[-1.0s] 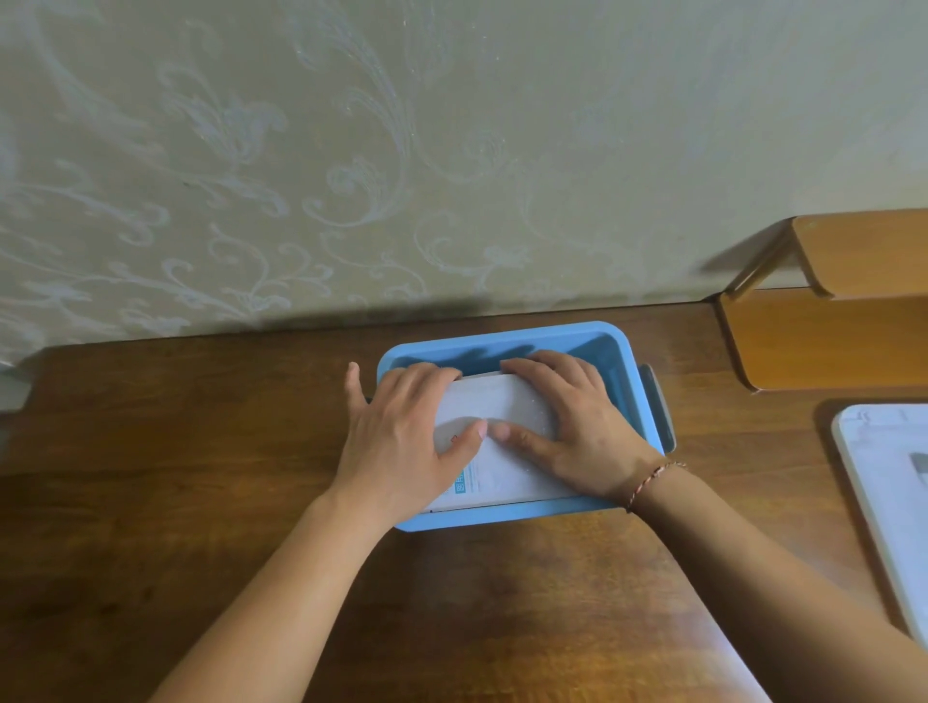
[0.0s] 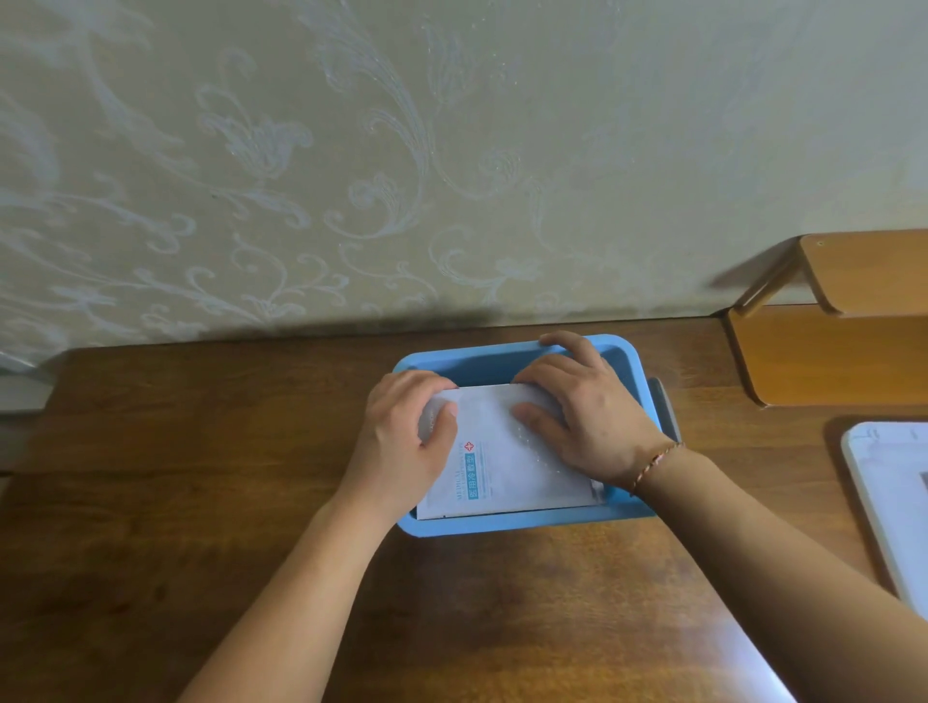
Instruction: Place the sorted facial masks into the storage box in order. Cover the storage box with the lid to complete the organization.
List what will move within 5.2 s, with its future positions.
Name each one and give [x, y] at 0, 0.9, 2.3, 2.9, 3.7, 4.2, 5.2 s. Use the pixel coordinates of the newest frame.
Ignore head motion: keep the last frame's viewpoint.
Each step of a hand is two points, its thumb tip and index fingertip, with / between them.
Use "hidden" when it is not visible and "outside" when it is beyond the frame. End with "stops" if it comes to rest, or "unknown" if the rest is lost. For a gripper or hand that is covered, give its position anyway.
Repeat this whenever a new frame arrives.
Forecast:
white box lid with gray handle: [899, 507] [899, 507] outside [612, 315] [528, 426] [525, 433] [525, 433]
blue plastic storage box: [525, 436] [525, 436] [525, 436] [525, 436] [525, 436] [525, 436] [528, 493]
left hand: [449, 399]/[453, 393] [414, 426]/[393, 391] outside/[901, 491] [333, 254]/[393, 303] [408, 433]/[393, 409] [406, 421]/[398, 430] [407, 413]/[373, 395]
right hand: [519, 405]/[517, 389] [535, 408]/[550, 396] outside [894, 336]/[876, 286] [650, 450]/[666, 411] [647, 431]/[653, 425] [635, 405]/[659, 369]

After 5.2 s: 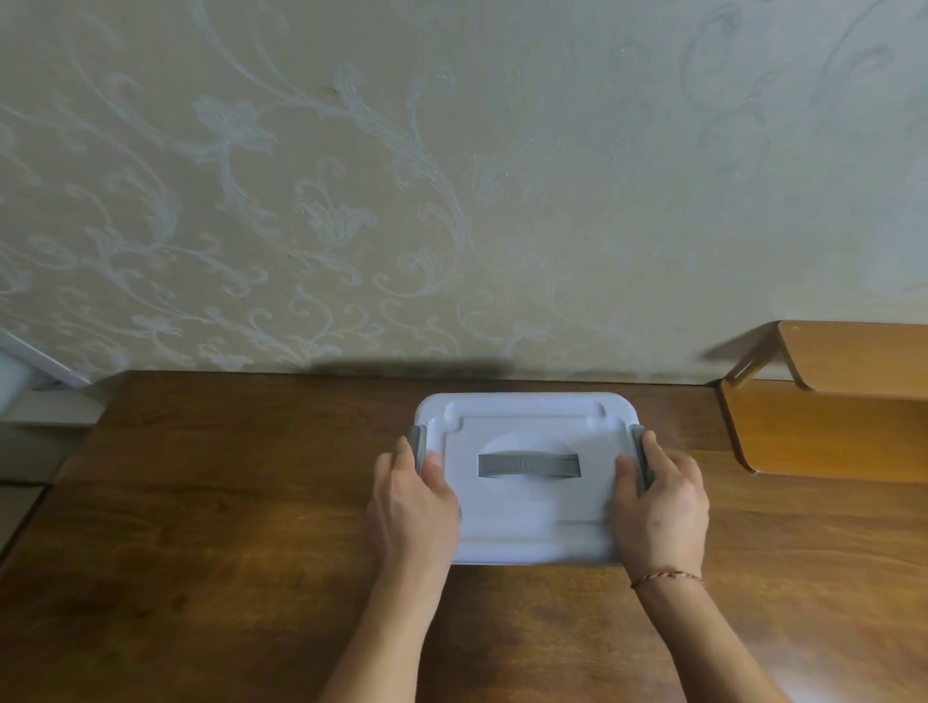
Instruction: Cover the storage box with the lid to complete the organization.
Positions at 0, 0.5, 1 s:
white box lid with gray handle: [529, 475] [530, 476] [518, 428]
blue plastic storage box: [531, 551] [530, 562] [519, 502]
left hand: [427, 448]/[398, 431] [495, 573]/[421, 467] [470, 495]/[391, 421]
right hand: [628, 457]/[650, 428] [591, 563]/[622, 468] [569, 501]/[607, 418]

